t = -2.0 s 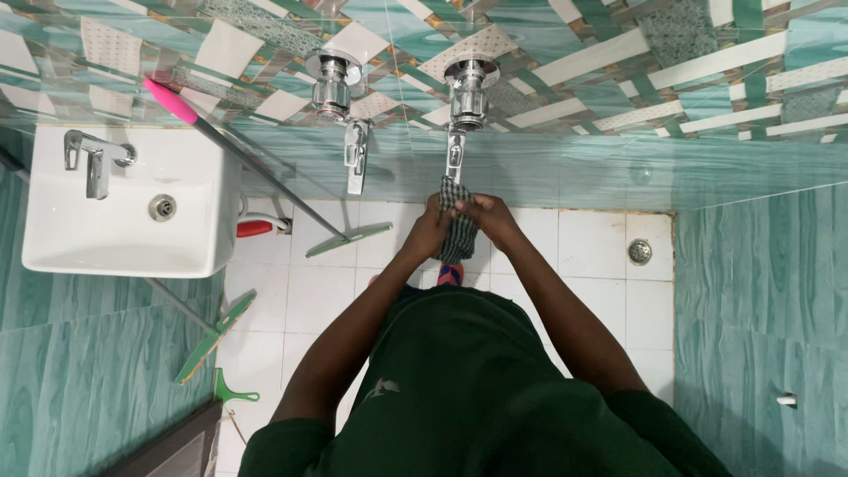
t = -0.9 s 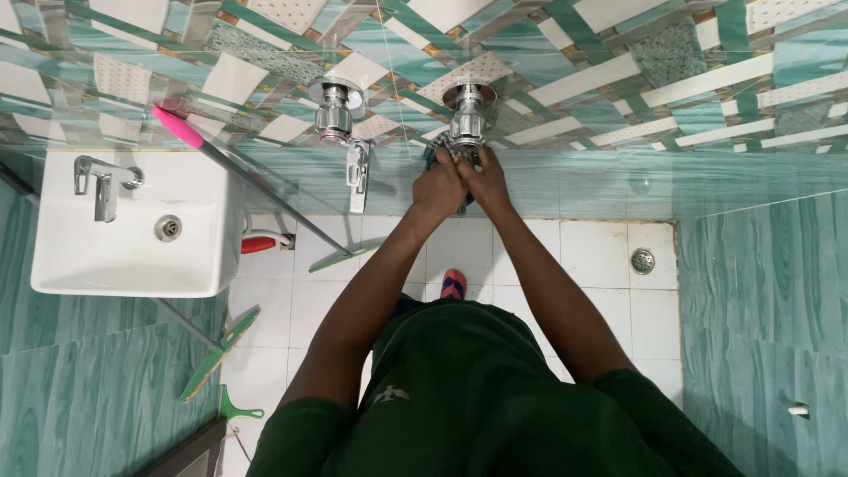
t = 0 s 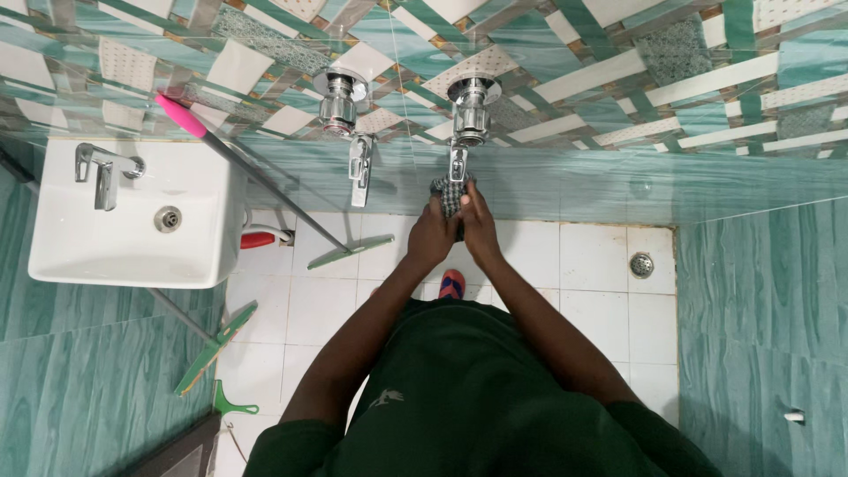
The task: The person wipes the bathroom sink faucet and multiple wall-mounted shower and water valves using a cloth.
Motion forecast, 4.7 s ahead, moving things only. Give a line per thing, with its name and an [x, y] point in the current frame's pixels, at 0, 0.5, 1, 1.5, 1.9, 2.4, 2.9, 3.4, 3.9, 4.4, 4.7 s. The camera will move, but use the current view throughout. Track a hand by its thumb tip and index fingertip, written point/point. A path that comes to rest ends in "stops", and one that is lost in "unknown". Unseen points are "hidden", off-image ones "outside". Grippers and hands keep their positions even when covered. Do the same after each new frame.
dark checkered cloth: [450, 201] [454, 217] [459, 222] [493, 132] [492, 131] [483, 145] [482, 156] [478, 173] [474, 171] [476, 114] [492, 130]
left hand: [457, 210]/[441, 197] [461, 208]/[447, 191] [460, 228]/[446, 210] [487, 150]/[458, 100] [499, 147]/[460, 92] [475, 152]/[457, 103] [477, 161]/[456, 109] [473, 139]/[459, 93] [475, 204]/[454, 148] [480, 146]/[446, 68] [487, 125]/[471, 79]
right hand: [462, 198]/[466, 179] [460, 197]/[458, 184] [467, 214]/[473, 198] [509, 124]/[525, 108] [482, 96]/[481, 120] [471, 109]/[486, 113] [476, 111]/[487, 114] [478, 111]/[475, 110] [479, 165]/[477, 149] [503, 112]/[532, 81] [490, 78]/[480, 104]

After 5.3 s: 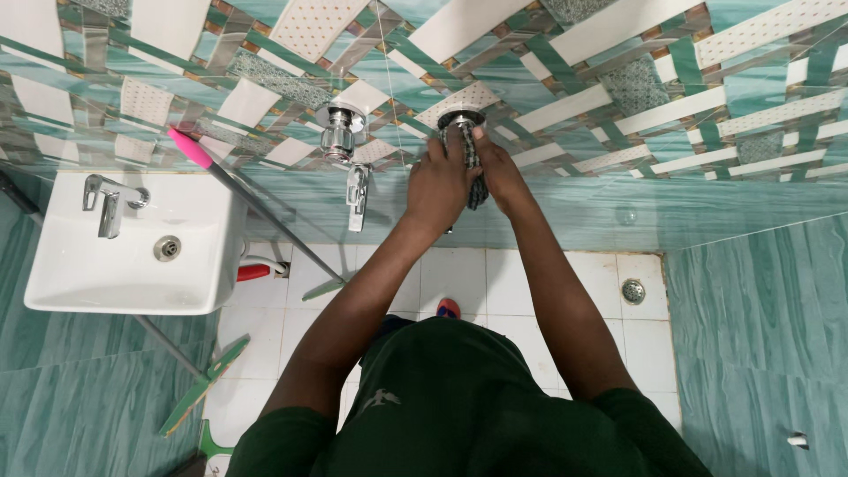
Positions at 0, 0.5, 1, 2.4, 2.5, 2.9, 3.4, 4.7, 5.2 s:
dark checkered cloth: [472, 170] [409, 247] [366, 168] [367, 189] [366, 174] [368, 192] [363, 184] [377, 167] [373, 186]
left hand: [477, 176]/[453, 133] [414, 268]/[402, 227] [342, 191]/[323, 146] [359, 202]/[351, 160] [357, 190]/[350, 147] [360, 205]/[352, 155] [360, 212]/[360, 164] [383, 197]/[349, 132] [375, 202]/[352, 153]
right hand: [478, 131]/[460, 154] [416, 237]/[418, 239] [405, 156]/[405, 153] [364, 181]/[384, 173] [373, 160]/[390, 157] [365, 173]/[379, 163] [354, 188]/[369, 156] [362, 153]/[390, 168] [365, 178]/[379, 163]

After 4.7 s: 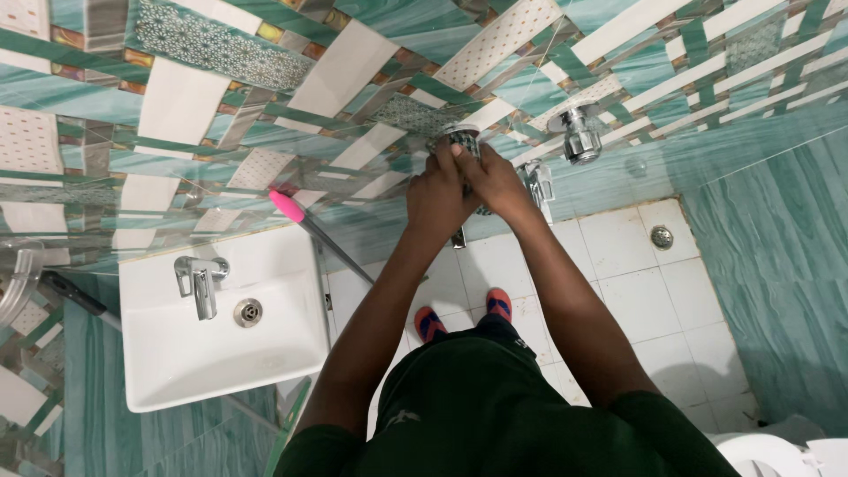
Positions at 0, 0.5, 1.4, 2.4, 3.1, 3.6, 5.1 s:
dark checkered cloth: [470, 166] [470, 185] [457, 238] [468, 225] [465, 226] [458, 229] [464, 248]
left hand: [482, 193]/[440, 136] [472, 201]/[448, 157] [464, 251]/[435, 213] [462, 191]/[440, 166] [465, 194]/[446, 178] [463, 241]/[448, 204] [455, 218]/[450, 212]
right hand: [457, 154]/[475, 164] [464, 179]/[463, 162] [459, 229]/[466, 218] [464, 181]/[455, 181] [458, 181]/[454, 190] [464, 227]/[462, 204] [461, 215]/[461, 214]

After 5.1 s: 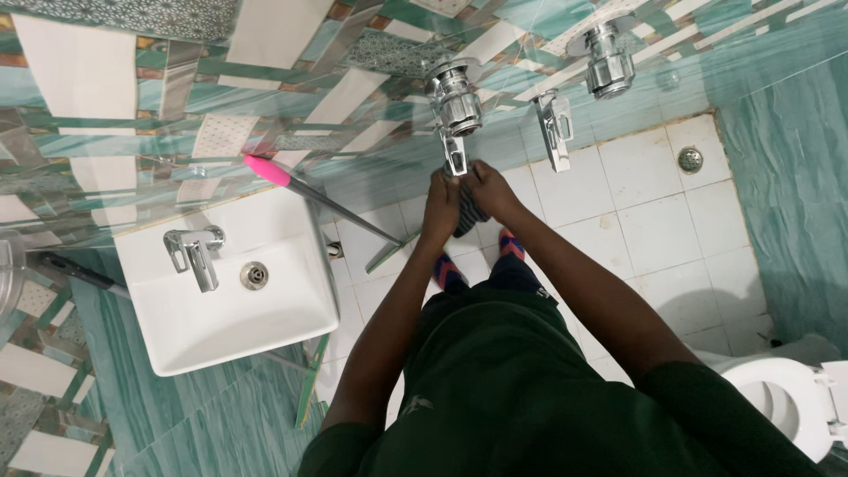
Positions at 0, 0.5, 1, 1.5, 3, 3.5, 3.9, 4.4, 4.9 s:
dark checkered cloth: [466, 209] [465, 216] [533, 136] [537, 145] [532, 175] [546, 188] [536, 167] [538, 122] [532, 185]
left hand: [454, 178]/[449, 170] [449, 201]/[449, 197] [533, 155]/[503, 109] [526, 108]/[507, 96] [523, 145]/[505, 134] [557, 189]/[545, 152] [528, 124]/[512, 125] [542, 134]/[528, 111] [529, 171]/[507, 150]
right hand: [460, 174]/[461, 172] [462, 199]/[460, 194] [539, 134]/[574, 98] [523, 103]/[521, 114] [527, 138]/[515, 136] [546, 170]/[533, 166] [529, 118]/[518, 115] [537, 131]/[532, 114] [525, 156]/[526, 139]

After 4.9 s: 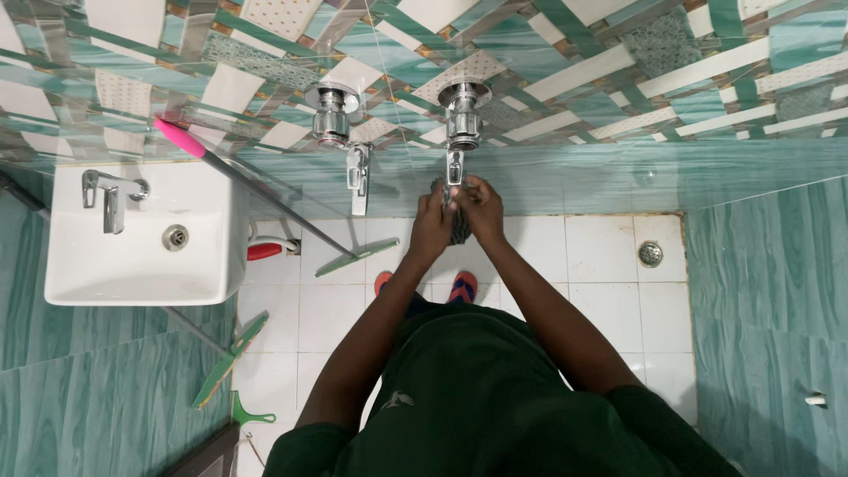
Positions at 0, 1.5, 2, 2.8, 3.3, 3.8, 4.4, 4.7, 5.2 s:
dark checkered cloth: [456, 217] [469, 194] [460, 204] [483, 124] [490, 100] [451, 209] [358, 115] [365, 131] [365, 131]
left hand: [454, 203]/[440, 178] [466, 153]/[444, 135] [460, 223]/[443, 203] [490, 145]/[457, 109] [500, 137]/[474, 77] [448, 196]/[434, 172] [364, 150]/[325, 104] [374, 161]/[345, 134] [375, 159]/[346, 123]
right hand: [456, 189]/[464, 174] [465, 147]/[457, 150] [459, 215]/[472, 187] [471, 101]/[479, 127] [488, 86]/[475, 111] [445, 178]/[438, 190] [355, 141]/[382, 121] [361, 121]/[385, 129] [361, 115]/[368, 120]

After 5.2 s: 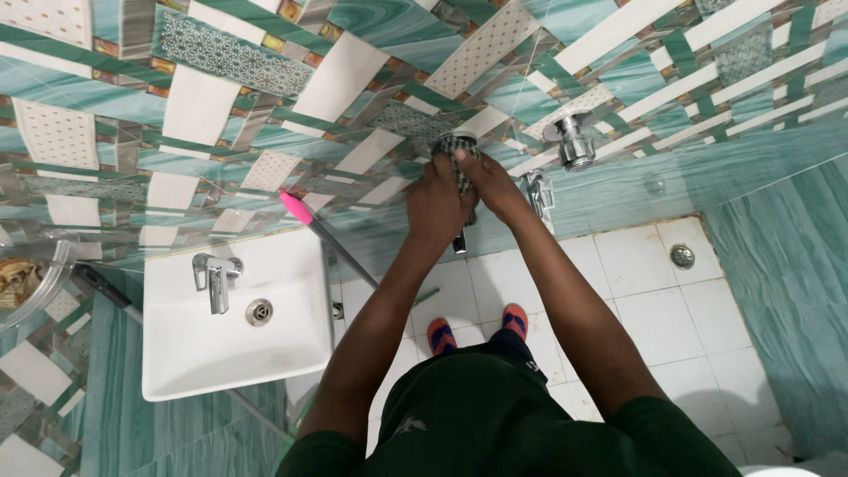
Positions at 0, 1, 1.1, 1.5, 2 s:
dark checkered cloth: [460, 167] [472, 238] [468, 223] [466, 246] [471, 265]
left hand: [472, 190]/[445, 162] [475, 206]/[451, 197] [474, 213]/[450, 202] [471, 251]/[452, 239] [473, 236]/[453, 229]
right hand: [460, 152]/[454, 158] [458, 184]/[454, 193] [462, 200]/[473, 188] [465, 238]/[473, 218] [464, 222]/[461, 208]

